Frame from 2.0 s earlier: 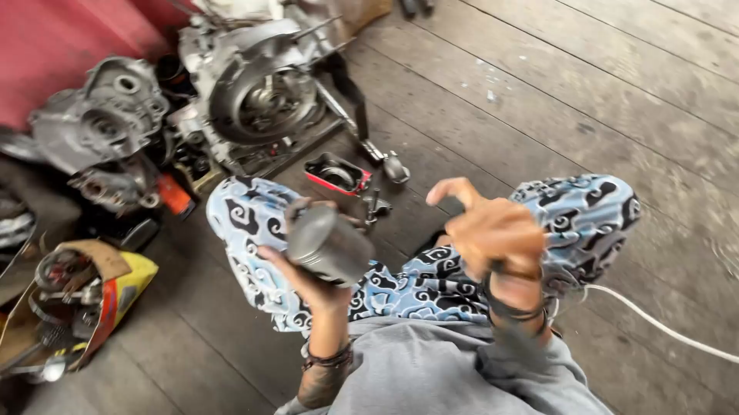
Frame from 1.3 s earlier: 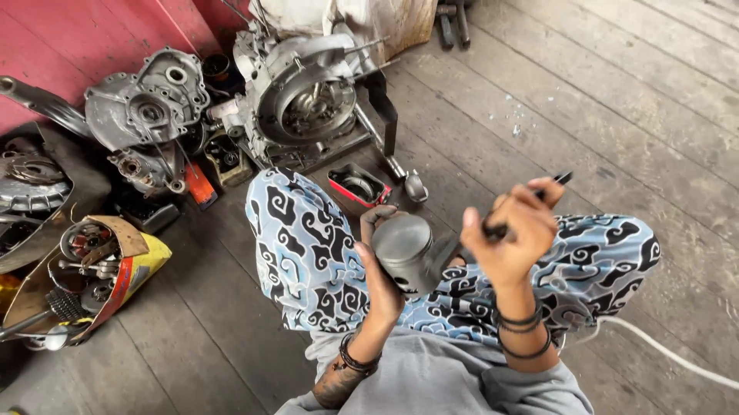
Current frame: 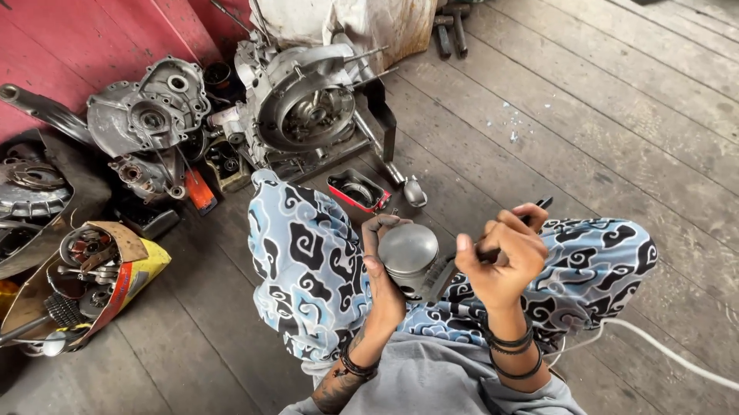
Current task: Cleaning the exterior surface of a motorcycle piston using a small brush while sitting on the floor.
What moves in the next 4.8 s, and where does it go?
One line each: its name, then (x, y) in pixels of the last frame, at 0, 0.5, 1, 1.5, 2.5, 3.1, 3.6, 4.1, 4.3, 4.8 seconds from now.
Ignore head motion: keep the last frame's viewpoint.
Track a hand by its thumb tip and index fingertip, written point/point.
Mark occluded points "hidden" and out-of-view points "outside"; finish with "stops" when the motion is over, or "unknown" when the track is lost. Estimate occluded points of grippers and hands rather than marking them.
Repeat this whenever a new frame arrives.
silver metal piston: (411, 259) (417, 255) (419, 274) (423, 265) (428, 274) (419, 269) stops
small black wire brush: (485, 251) (505, 239) (504, 228) (504, 230) (513, 236) (499, 239) (484, 244) (498, 232) (487, 245) (501, 233)
left hand: (359, 261)/(398, 222) (385, 273)/(395, 220) (394, 249)/(432, 232) (383, 231)/(419, 235) (396, 239)/(444, 239) (380, 243)/(413, 211) (377, 245)/(407, 211) (380, 251)/(415, 214) (381, 250)/(415, 212) (386, 249)/(414, 212)
right hand: (454, 231)/(484, 263) (479, 217)/(503, 250) (478, 199)/(503, 234) (481, 200)/(502, 237) (490, 204)/(509, 243) (472, 210)/(497, 243) (459, 219)/(482, 254) (477, 201)/(495, 237) (455, 225)/(482, 261) (480, 205)/(498, 240)

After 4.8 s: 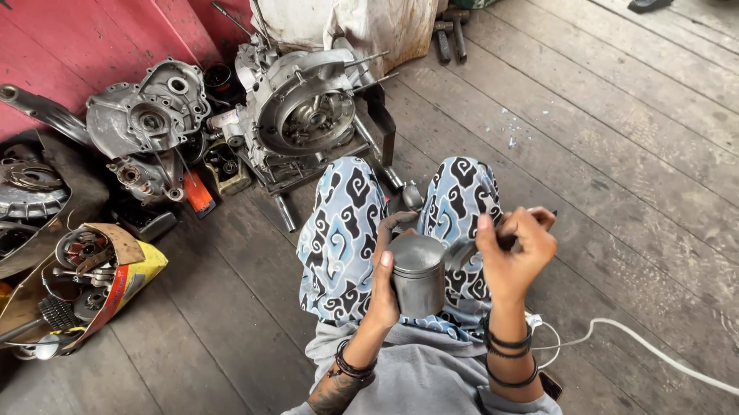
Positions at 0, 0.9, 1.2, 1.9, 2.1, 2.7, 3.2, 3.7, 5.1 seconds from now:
silver metal piston: (418, 276) (418, 275) (419, 280) (415, 266) (415, 263) (412, 252) stops
small black wire brush: (501, 239) (501, 242) (497, 246) (497, 244) (481, 266) (489, 248) (500, 243) (489, 251) (500, 244)
left hand: (385, 254)/(413, 217) (392, 263)/(401, 219) (387, 264)/(406, 221) (408, 266)/(380, 217) (410, 265)/(385, 215) (393, 271)/(375, 214) (398, 265)/(376, 215) (399, 269)/(379, 216) (396, 263)/(378, 215)
right hand: (480, 210)/(498, 246) (480, 215)/(499, 251) (474, 227)/(493, 261) (481, 223)/(499, 257) (454, 250)/(482, 285) (469, 221)/(488, 256) (480, 213)/(497, 248) (466, 227)/(487, 267) (476, 216)/(495, 252)

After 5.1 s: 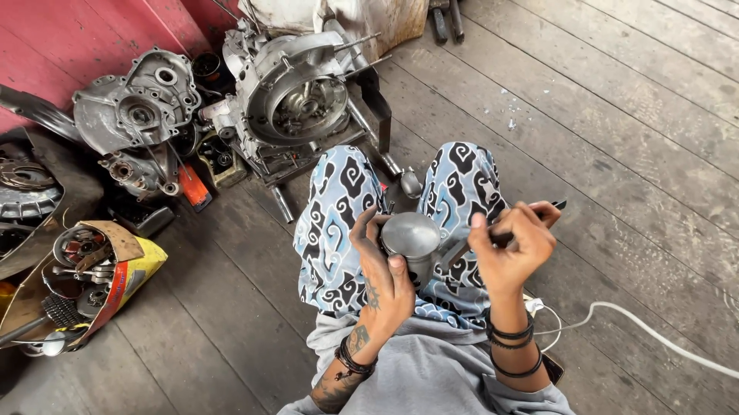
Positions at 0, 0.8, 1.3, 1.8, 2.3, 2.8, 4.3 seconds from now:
silver metal piston: (411, 247) (412, 253) (413, 263) (416, 268) (416, 277) (412, 278) (408, 285)
left hand: (390, 256)/(371, 208) (379, 251)/(375, 205) (370, 252)/(382, 208) (372, 252)/(396, 213) (363, 242)/(413, 213) (365, 230)/(423, 208) (375, 226)/(434, 219)
right hand: (471, 206)/(491, 242) (466, 214)/(488, 252) (477, 203)/(497, 240) (478, 228)/(498, 257) (481, 212)/(500, 248) (484, 207)/(500, 244) (489, 218)/(504, 255)

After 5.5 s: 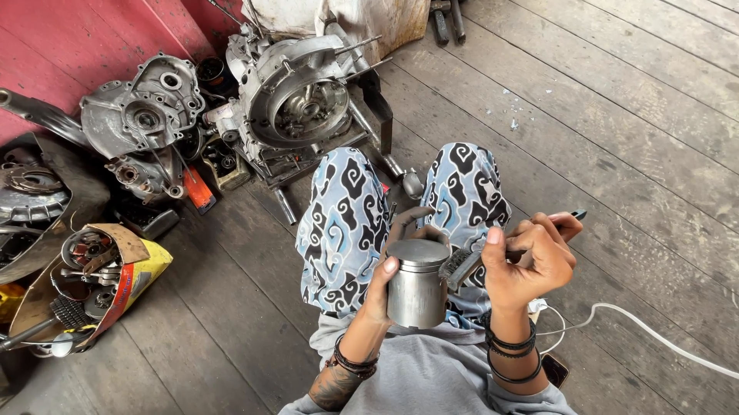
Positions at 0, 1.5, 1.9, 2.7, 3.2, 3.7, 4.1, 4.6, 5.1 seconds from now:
silver metal piston: (417, 282) (426, 261) (417, 247) (402, 235) (411, 249) (411, 252) (407, 252) (406, 253) (396, 250)
small black wire brush: (510, 248) (505, 254) (491, 260) (482, 229) (485, 258) (483, 254) (463, 274) (481, 249) (466, 274)
left hand: (391, 258)/(429, 209) (393, 238)/(423, 212) (370, 215)/(427, 206) (382, 227)/(398, 201) (378, 222)/(420, 207) (389, 240)/(412, 217) (386, 241)/(405, 220) (386, 236)/(388, 217) (384, 250)/(401, 214)
right hand: (488, 222)/(506, 259) (508, 223)/(519, 260) (501, 234)/(491, 261) (513, 240)/(476, 249) (492, 256)/(477, 250) (455, 265)/(476, 255) (428, 297)/(455, 282) (453, 259)/(471, 254) (447, 279)/(453, 265)

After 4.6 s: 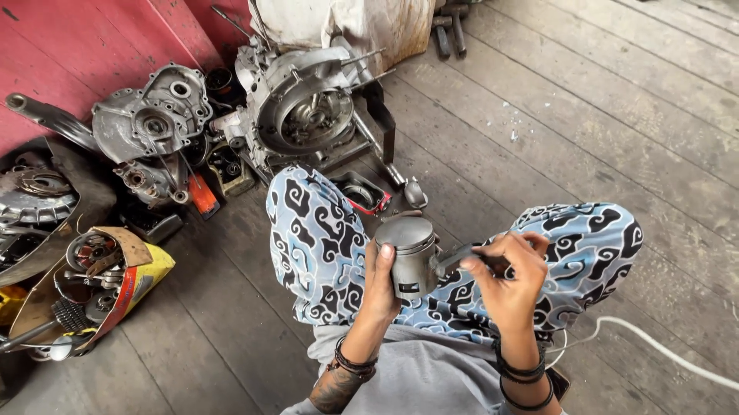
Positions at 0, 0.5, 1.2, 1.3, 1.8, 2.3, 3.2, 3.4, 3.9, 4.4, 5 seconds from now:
silver metal piston: (409, 257) (400, 253) (400, 250) (400, 252) (402, 254) (416, 260) (413, 258) (406, 257) (412, 260) (413, 263) (391, 261)
small black wire brush: (483, 251) (468, 277) (469, 284) (471, 279) (469, 302) (477, 289) (476, 279) (471, 307) (477, 302) (479, 288) (466, 291)
left hand: (390, 239)/(392, 222) (388, 252)/(404, 218) (390, 247)/(402, 209) (387, 249)/(402, 213) (386, 239)/(409, 211) (401, 239)/(426, 216) (392, 241)/(417, 215) (384, 237)/(411, 211) (395, 244)/(417, 215) (382, 252)/(404, 216) (371, 272)/(396, 224)
right hand: (455, 261)/(473, 257) (449, 282)/(455, 268) (451, 283)/(451, 273) (454, 277)/(456, 265) (448, 304)/(447, 297) (460, 284)/(460, 275) (459, 276)/(461, 265) (454, 306)/(453, 302) (456, 300)/(455, 295) (448, 309)/(447, 303) (451, 288)/(450, 279)

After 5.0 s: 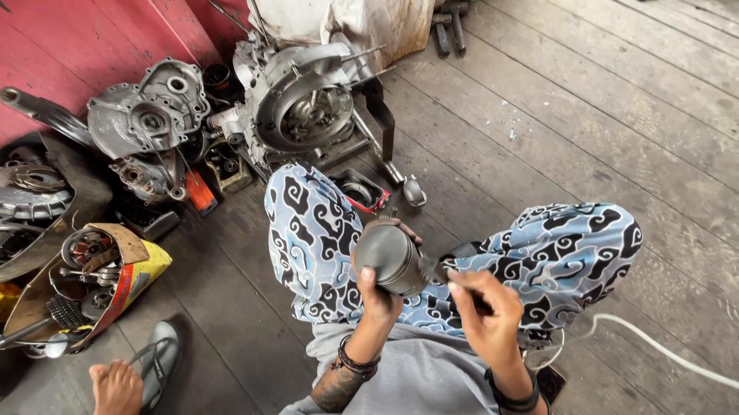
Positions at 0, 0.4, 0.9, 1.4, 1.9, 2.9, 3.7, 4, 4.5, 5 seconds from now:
silver metal piston: (391, 259) (388, 260) (389, 258) (391, 258) (391, 257) (389, 257) (408, 258) (417, 262) stops
small black wire brush: (466, 290) (460, 296) (458, 300) (461, 295) (463, 293) (460, 297) (473, 281) (478, 284) (472, 300) (476, 309)
left hand: (372, 270)/(397, 222) (371, 270)/(391, 225) (374, 265)/(393, 221) (376, 259)/(392, 221) (375, 258)/(395, 219) (374, 260)/(391, 220) (385, 238)/(407, 214) (397, 230)/(422, 218) (389, 228)/(421, 220) (392, 227)/(424, 223)
right hand: (451, 287)/(450, 278) (447, 294)/(448, 287) (439, 297)/(440, 294) (441, 292)/(442, 283) (445, 291)/(447, 284) (440, 295)/(441, 290) (455, 275)/(455, 268) (460, 282)/(460, 275) (455, 301)/(455, 297) (460, 311)/(458, 302)

